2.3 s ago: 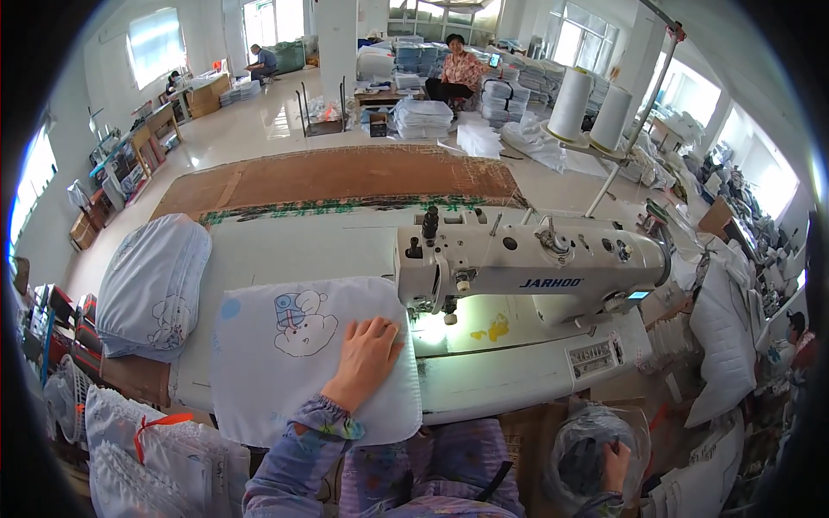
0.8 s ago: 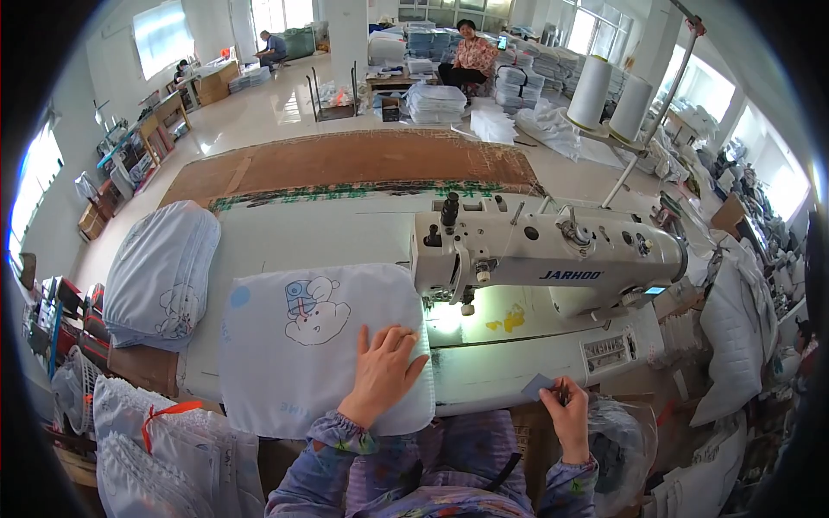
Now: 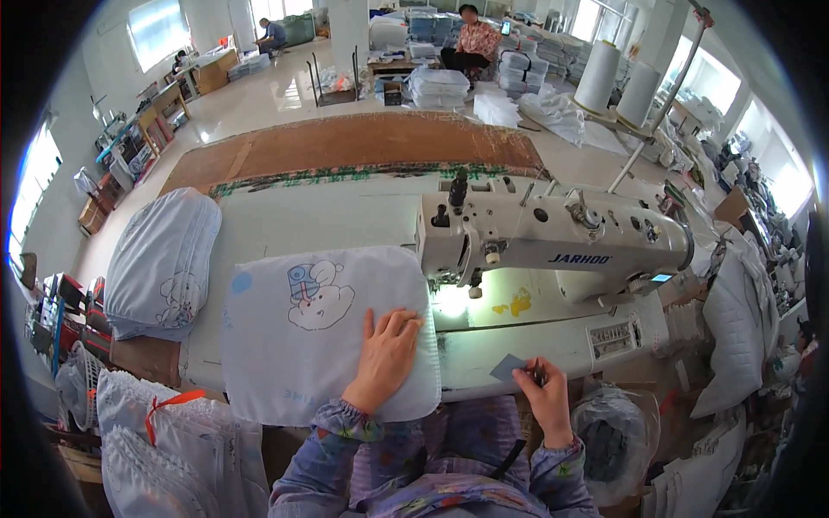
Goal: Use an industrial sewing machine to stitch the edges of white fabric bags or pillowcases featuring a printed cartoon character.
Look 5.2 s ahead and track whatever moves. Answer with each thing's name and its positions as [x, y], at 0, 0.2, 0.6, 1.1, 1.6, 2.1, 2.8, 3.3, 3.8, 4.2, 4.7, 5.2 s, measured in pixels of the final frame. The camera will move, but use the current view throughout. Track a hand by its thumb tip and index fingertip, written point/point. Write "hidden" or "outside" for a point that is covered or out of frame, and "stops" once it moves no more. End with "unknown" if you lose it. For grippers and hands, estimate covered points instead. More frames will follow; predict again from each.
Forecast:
white cartoon-print pillowcase: [329, 337] [331, 334] [331, 333] [331, 332] [332, 333] [332, 330] [338, 313] [337, 310] [338, 290] [335, 289] [384, 341] [428, 368]
small grey fabric patch: [508, 368] [500, 356] [434, 328] [417, 321] [421, 324] [425, 316] [433, 309] [432, 304] [428, 287] stops
metal thread snips: [538, 376] [533, 362] [465, 321] [468, 367] [460, 384] [449, 362] [449, 356] [449, 358] [451, 333] [450, 378] [493, 401] [530, 419]
left hand: [413, 337]/[418, 324] [412, 335]/[418, 324] [409, 331]/[412, 321] [417, 337]/[420, 327] [417, 337]/[423, 327] [420, 326]/[423, 316] [425, 316]/[431, 303] [423, 316]/[431, 308] [419, 298]/[425, 292] [374, 217]/[370, 208] [331, 263]/[324, 257] [433, 323]/[425, 299]
right hand: [515, 372]/[523, 375] [508, 360]/[515, 365] [445, 325]/[453, 326] [454, 366]/[455, 357] [442, 389]/[440, 365] [437, 365]/[436, 342] [437, 361]/[440, 335] [439, 364]/[442, 338] [441, 339]/[442, 313] [436, 376]/[434, 349] [419, 443]/[415, 405] [506, 430]/[504, 409]

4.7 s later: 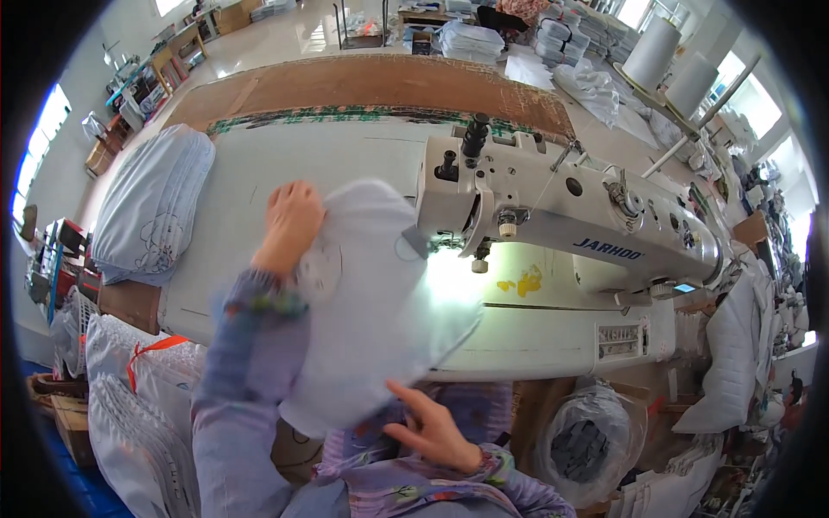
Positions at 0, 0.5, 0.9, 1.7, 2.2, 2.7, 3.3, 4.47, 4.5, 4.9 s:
white cartoon-print pillowcase: [367, 304] [412, 342] [410, 335] [478, 299] [481, 292] [484, 287] [479, 284] [486, 279] [486, 279] [472, 260]
metal thread snips: [479, 389] [515, 413] [514, 418] [468, 345] [434, 292] [443, 289] [461, 314] [571, 340] [570, 339] [542, 287]
left hand: [320, 211]/[313, 203] [424, 291]/[418, 263] [426, 279]/[419, 252] [396, 279]/[403, 257] [399, 276]/[396, 272] [395, 276]/[396, 268] [364, 257]/[361, 247] [429, 280]/[421, 253] [429, 280]/[422, 253] [395, 248]/[386, 233]
right hand: [392, 423]/[392, 381] [488, 420]/[489, 397] [487, 425]/[487, 401] [497, 255]/[510, 237] [424, 299]/[435, 281] [424, 293]/[438, 283] [457, 315]/[465, 301] [556, 334]/[576, 309] [556, 336]/[577, 309] [528, 298]/[544, 262]

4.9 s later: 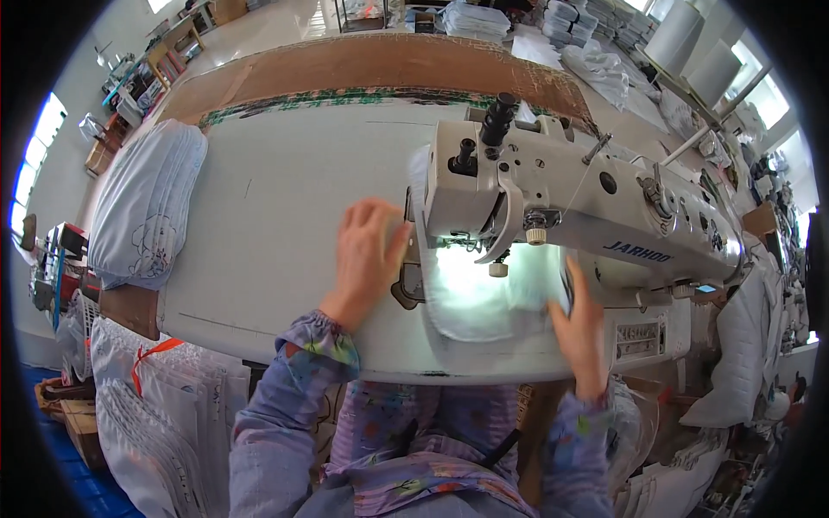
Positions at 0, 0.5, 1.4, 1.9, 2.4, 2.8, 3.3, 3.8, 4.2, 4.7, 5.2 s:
white cartoon-print pillowcase: [495, 253] [420, 170] [423, 164] [417, 152] [74, 357] [143, 469] stops
white cartoon-print pillowcase: [141, 202] [141, 202] [141, 202] [141, 202] [141, 202] [141, 202] [141, 202] [132, 178] [304, 288] [338, 287] [323, 298]
small grey fabric patch: [434, 258] [434, 258] [434, 258] [428, 231] [99, 440] [173, 506] [167, 513] [167, 513] hidden hidden hidden
metal thread snips: [569, 285] [528, 247] [531, 253] [533, 242] [541, 224] [542, 219] [515, 249] [478, 289] [439, 329] hidden hidden
left hand: [412, 241]/[403, 225] [349, 220]/[322, 217] [355, 205]/[341, 209] [355, 194]/[342, 166] [100, 464]/[84, 452] outside [129, 315]/[113, 300] [115, 230]/[115, 215] [385, 365]/[394, 345] [407, 305]/[419, 277] [390, 293]/[404, 266]
right hand: [553, 296]/[571, 258] [521, 239]/[529, 235] [519, 247]/[530, 255] [521, 239]/[530, 234] [535, 227]/[540, 210] [540, 218]/[548, 203] [555, 253]/[546, 259] [557, 318]/[548, 322] [427, 331]/[430, 296] [460, 362]/[462, 350] [585, 435]/[585, 438]

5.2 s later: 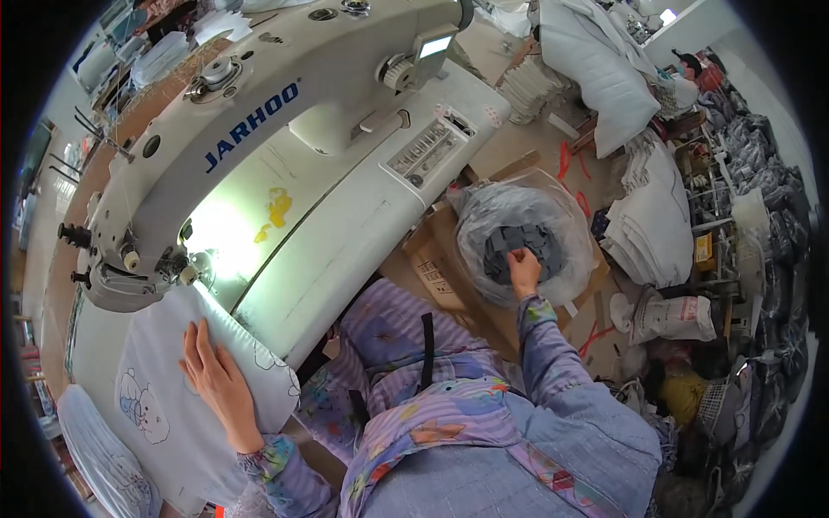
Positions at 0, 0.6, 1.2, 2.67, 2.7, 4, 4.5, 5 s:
white cartoon-print pillowcase: [201, 395] [200, 397] [194, 388] [185, 379] [185, 377] [168, 358] [185, 341] [272, 357]
small grey fabric patch: hidden hidden [221, 308] [214, 295] [214, 293] [200, 281] [201, 285] [203, 288]
metal thread snips: hidden [529, 249] hidden [268, 309] [267, 309] [261, 302] [325, 307] [392, 309]
left hand: [214, 348]/[201, 322] [212, 349]/[199, 324] [215, 343]/[203, 329] [217, 308]/[206, 292] [217, 306]/[206, 289] [205, 300]/[206, 289] [131, 263]/[123, 268] [199, 400]/[189, 399]
right hand: [509, 250]/[514, 252] [515, 246]/[516, 244] [240, 307]/[231, 314] [265, 318]/[246, 302] [264, 317]/[245, 302] [254, 317]/[239, 293] [296, 397]/[263, 372] [383, 345]/[363, 334]

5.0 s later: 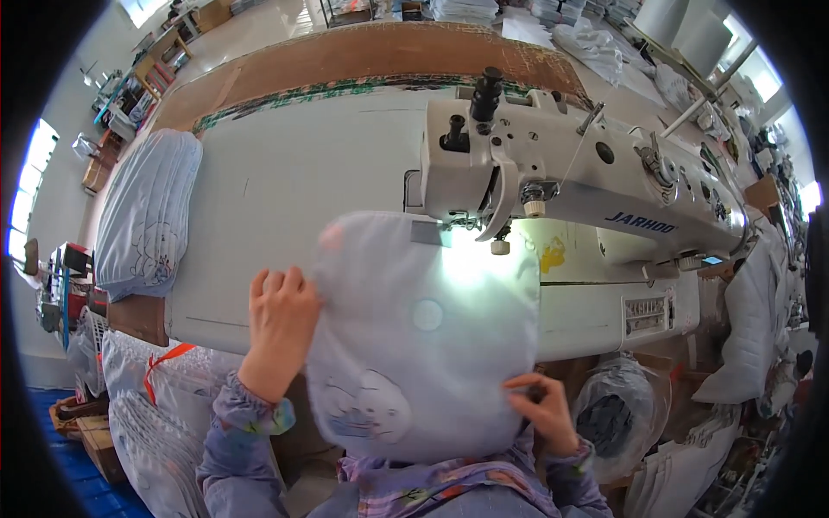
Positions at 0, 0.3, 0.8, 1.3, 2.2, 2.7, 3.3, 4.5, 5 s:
white cartoon-print pillowcase: [424, 337] [431, 330] [435, 320] [478, 317] [510, 264] [513, 260] [433, 151] [411, 164] [410, 147]
metal thread snips: [534, 392] [544, 411] [549, 407] [621, 305] [615, 346] hidden hidden [519, 258] [522, 254]
left hand: [319, 294]/[311, 283] [436, 273]/[436, 241] [441, 255]/[437, 228] [440, 267]/[433, 240] [445, 265]/[439, 235] [449, 262]/[439, 231] [428, 240]/[424, 226] [346, 217]/[328, 226] [347, 193]/[333, 201]
right hand: [501, 407]/[497, 388] [509, 419]/[510, 389] [518, 416]/[520, 384] [594, 300]/[593, 288] [598, 331]/[628, 301] [546, 331]/[562, 299] [561, 223]/[570, 212] [509, 259]/[518, 244] [513, 260]/[519, 244]

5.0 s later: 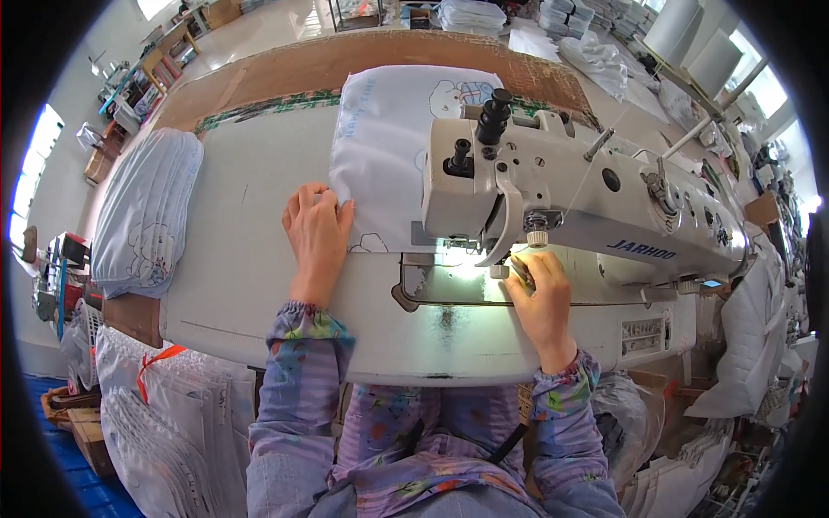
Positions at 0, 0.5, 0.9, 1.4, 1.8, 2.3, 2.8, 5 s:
white cartoon-print pillowcase: [412, 158] [419, 158] [316, 125] [111, 474] [145, 489] [140, 473] stops
white cartoon-print pillowcase: [143, 211] [143, 211] [143, 211] [143, 211] [143, 211] [144, 211] [134, 185] [320, 292]
small grey fabric patch: [425, 234] [437, 235] [279, 253] [168, 512] outside outside outside hidden
metal thread snips: [522, 272] [531, 269] [538, 258] [546, 245] [526, 255] hidden hidden [628, 411]
left hand: [347, 204]/[332, 211] [358, 196]/[340, 184] [244, 190]/[235, 140] outside outside [148, 249]/[131, 232] [155, 244]/[154, 224] [394, 300]/[406, 273]
right hand: [512, 277]/[519, 261] [522, 273]/[528, 259] [534, 255]/[536, 248] [535, 243]/[537, 235] [540, 247]/[543, 239] [528, 310]/[529, 300] [493, 356]/[488, 347] [609, 392]/[611, 392]

